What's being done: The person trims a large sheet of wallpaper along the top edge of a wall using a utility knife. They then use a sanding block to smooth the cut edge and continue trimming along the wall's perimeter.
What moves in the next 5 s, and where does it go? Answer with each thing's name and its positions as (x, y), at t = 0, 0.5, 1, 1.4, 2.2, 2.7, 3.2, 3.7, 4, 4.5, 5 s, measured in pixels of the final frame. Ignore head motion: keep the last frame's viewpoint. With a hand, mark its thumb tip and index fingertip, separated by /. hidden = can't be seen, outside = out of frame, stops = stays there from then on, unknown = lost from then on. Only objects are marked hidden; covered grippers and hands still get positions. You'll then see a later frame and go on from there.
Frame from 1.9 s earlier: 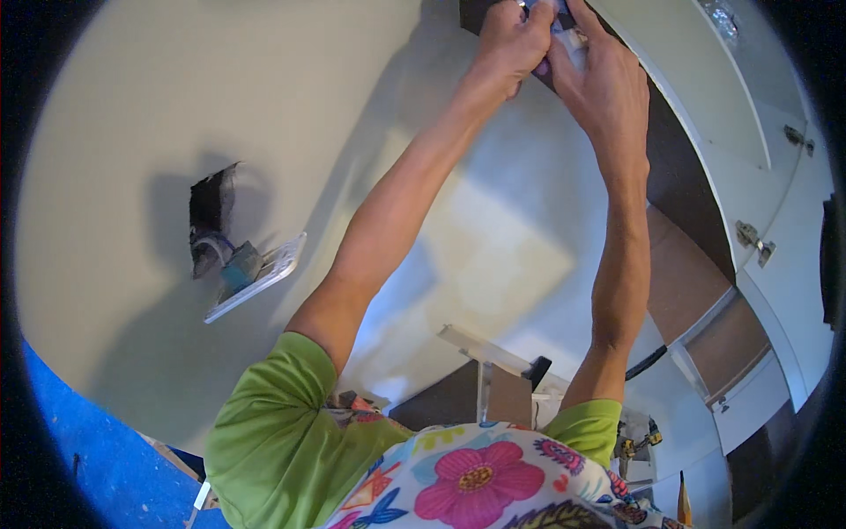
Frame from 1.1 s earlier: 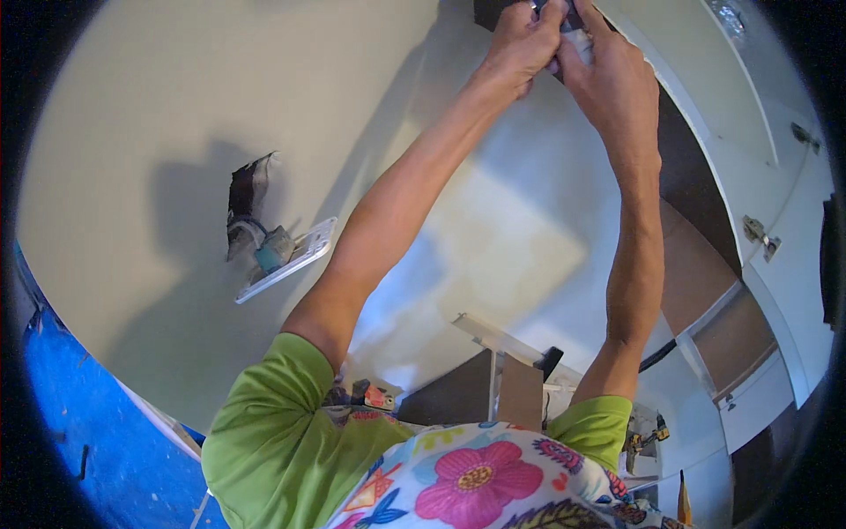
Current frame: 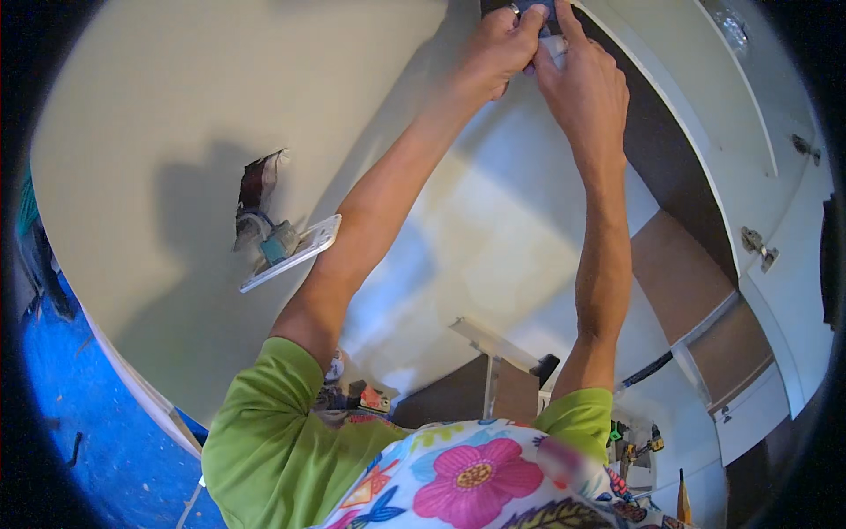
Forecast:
flat metal blade with white taped grip: (551, 42) (554, 31) (545, 35) (548, 31) (530, 34) (535, 20) (521, 64) (516, 37) (513, 35) (523, 74) (484, 147)
left hand: (537, 8)/(540, 31) outside/(547, 19) (532, 2)/(534, 26) outside/(531, 22) (518, 1)/(517, 30) outside/(519, 18) (515, 42)/(517, 61) (503, 9)/(503, 34) (499, 7)/(497, 32) (499, 29)/(484, 20) outside
right hand: (543, 48)/(570, 4) (542, 33)/outside (530, 37)/outside (532, 28)/outside (519, 38)/outside (510, 25)/outside (497, 72)/(542, 39) (504, 37)/(536, 7) (485, 40)/(532, 9) (494, 76)/(548, 57) (469, 136)/(485, 132)

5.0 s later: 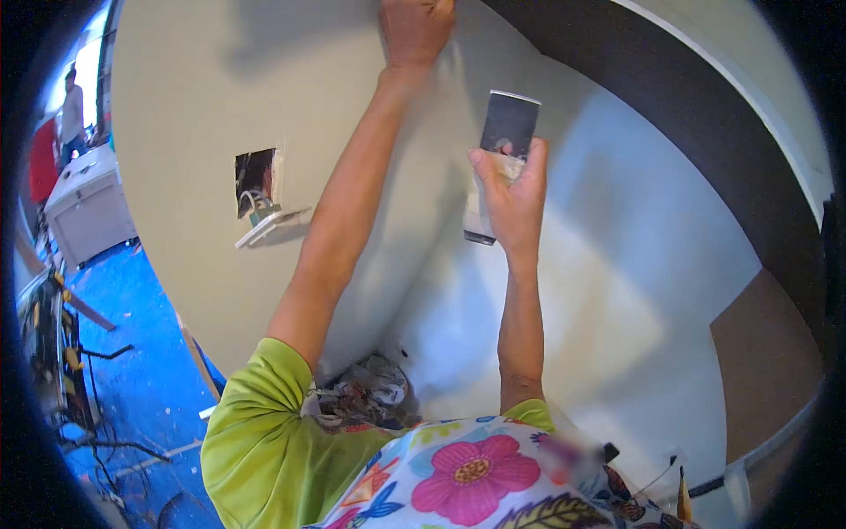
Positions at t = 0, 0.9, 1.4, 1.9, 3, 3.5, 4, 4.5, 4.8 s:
flat metal blade with white taped grip: (500, 164) (487, 73) (514, 54) (505, 45) (524, 84) (517, 80) (517, 83) (493, 53) (498, 49)
left hand: outside outside (466, 1)/outside (472, 15)/(449, 6) (460, 8)/outside outside outside (464, 26)/(427, 12) (461, 16)/(468, 19)
right hand: (474, 150)/(503, 149) (462, 35)/(464, 28) (488, 25)/(486, 14) (487, 19)/(495, 13) (506, 56)/(512, 51) (494, 50)/(506, 51) (493, 54)/(501, 43) (479, 30)/(483, 20) (478, 23)/(481, 20)

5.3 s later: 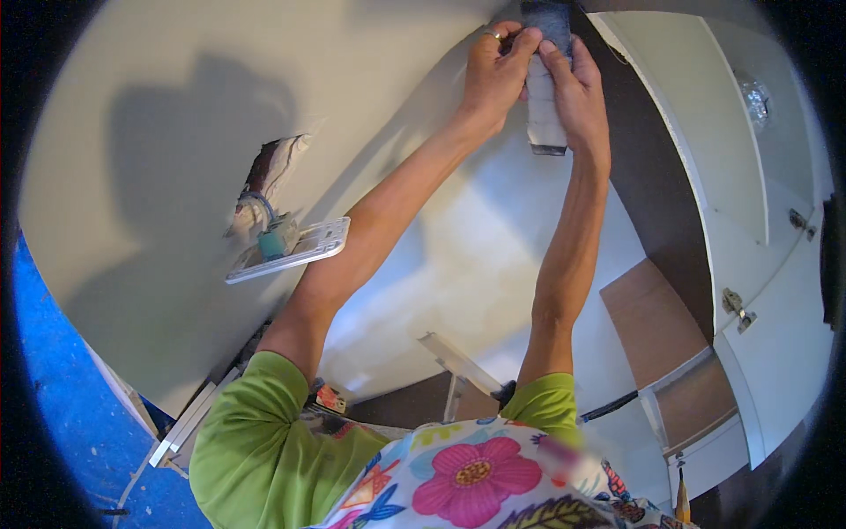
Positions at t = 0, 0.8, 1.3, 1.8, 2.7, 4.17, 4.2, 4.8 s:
flat metal blade with white taped grip: (546, 79) (530, 90) (528, 136) (520, 81) (530, 70) (536, 77) (535, 79) (480, 128)
left hand: (539, 32)/(539, 44) (537, 45)/(531, 51) (593, 69)/(611, 50) (556, 41)/(561, 35) (533, 30)/(516, 16) (540, 26)/(539, 35) (542, 30)/(536, 38) (481, 73)/(495, 77)
right hand: (543, 49)/(535, 40) (540, 58)/(538, 49) (547, 104)/(542, 95) (525, 46)/(518, 42) (543, 25)/(533, 22) (539, 37)/(531, 28) (538, 39)/(530, 30) (555, 56)/(564, 48)

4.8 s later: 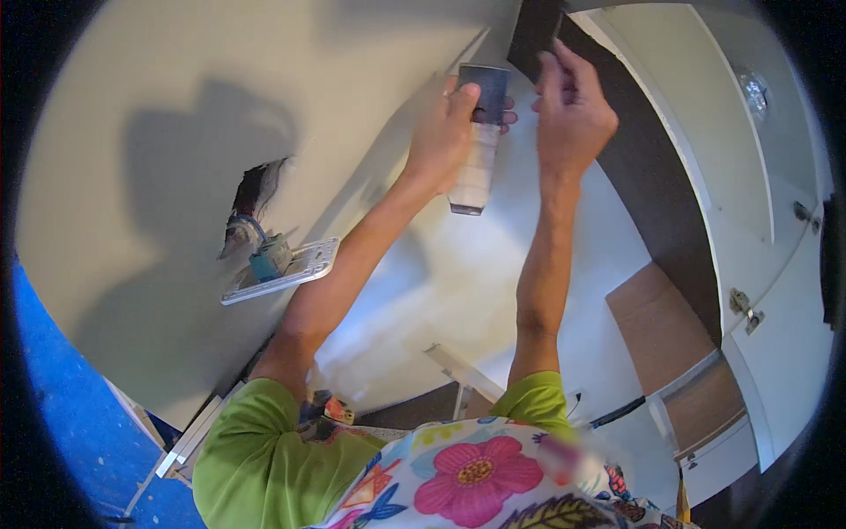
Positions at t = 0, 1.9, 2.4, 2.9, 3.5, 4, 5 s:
flat metal blade with white taped grip: (476, 139) (462, 194) (386, 221) (422, 269) (439, 310) (471, 365) hidden
orange utility knife: hidden hidden hidden hidden (491, 397) (491, 397) (448, 248)
left hand: (473, 83)/(489, 86) (475, 167)/(485, 167) (394, 190)/(399, 194) (433, 250)/(428, 255) (462, 298)/(459, 309) (483, 357)/(478, 355) (499, 158)/(505, 158)

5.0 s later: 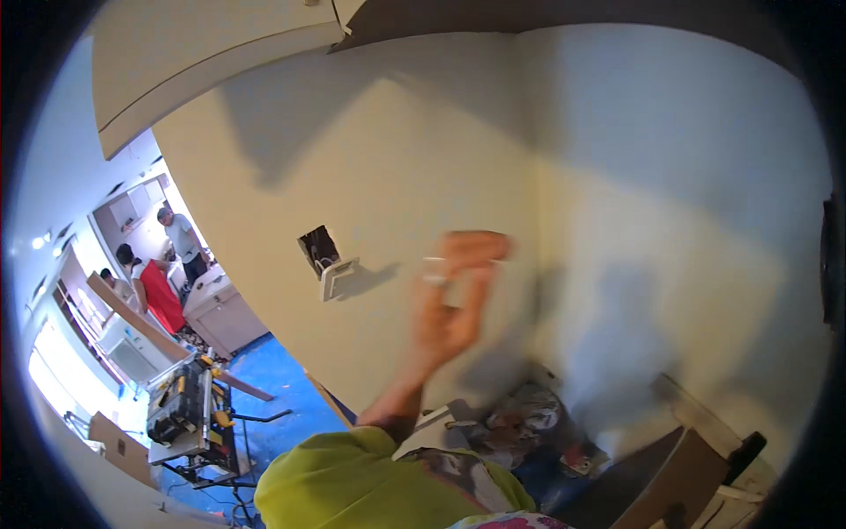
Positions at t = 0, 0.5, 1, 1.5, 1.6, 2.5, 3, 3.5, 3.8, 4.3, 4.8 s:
orange utility knife: (552, 400) (484, 263) (408, 151) (351, 94) (355, 84) (412, 70) (363, 66) (344, 64) (342, 64) (339, 63) (333, 60)
small scrap of dark trim sheet: (338, 46) (337, 40) (335, 30) (345, 41) (347, 49) (346, 60) (334, 55) (329, 46) (326, 45) (332, 48) (331, 52)
left hand: (488, 264)/(506, 254) (326, 35)/(323, 23) (308, 33)/(300, 26) (306, 56)/(309, 50) (309, 66)/(314, 63) (345, 77)/(346, 74) (314, 42)/(314, 39) (295, 38)/(284, 37) (294, 38)/(284, 37) (300, 40)/(291, 36) (311, 29)/(309, 28)
right hand: (628, 479)/(649, 473) (476, 274)/(479, 261) (420, 159)/(425, 138) (383, 109)/(385, 89) (380, 100)/(381, 78) (402, 86)/(404, 70) (376, 88)/(376, 71) (368, 86)/(370, 71) (366, 85)/(368, 71) (365, 89)/(366, 71) (362, 93)/(359, 76)

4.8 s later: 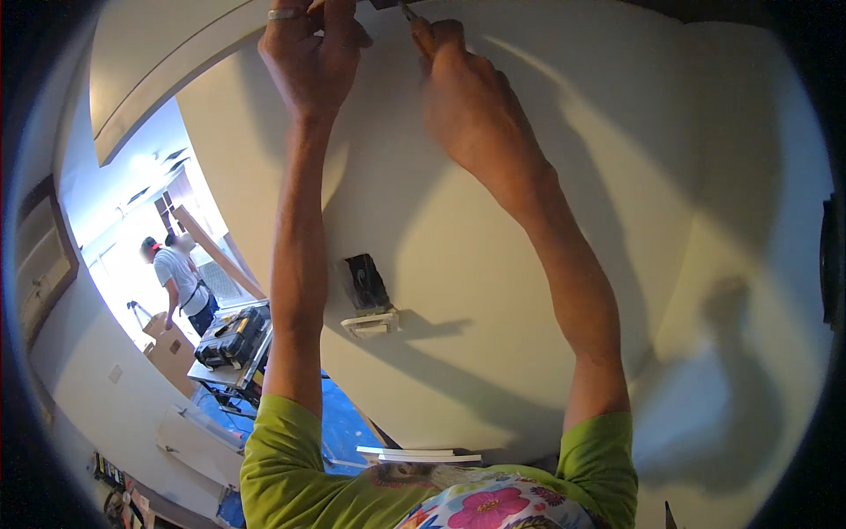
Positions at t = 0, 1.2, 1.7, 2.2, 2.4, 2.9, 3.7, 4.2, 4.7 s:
orange utility knife: (419, 29) (417, 30) (422, 31) hidden hidden hidden (406, 37) (468, 44) (717, 318)
small scrap of dark trim sheet: (362, 13) hidden hidden hidden hidden hidden hidden (409, 349) hidden
left hand: outside outside outside outside outside outside (330, 10)/outside (401, 374)/(389, 365) (562, 212)/(556, 169)
right hand: (440, 79)/(440, 52) (416, 75)/(433, 49) (418, 77)/(423, 51) (420, 59)/(428, 20) (416, 56)/(431, 13) (419, 50)/(434, 36) (416, 53)/(427, 37) (465, 72)/(483, 56) (699, 306)/(701, 295)

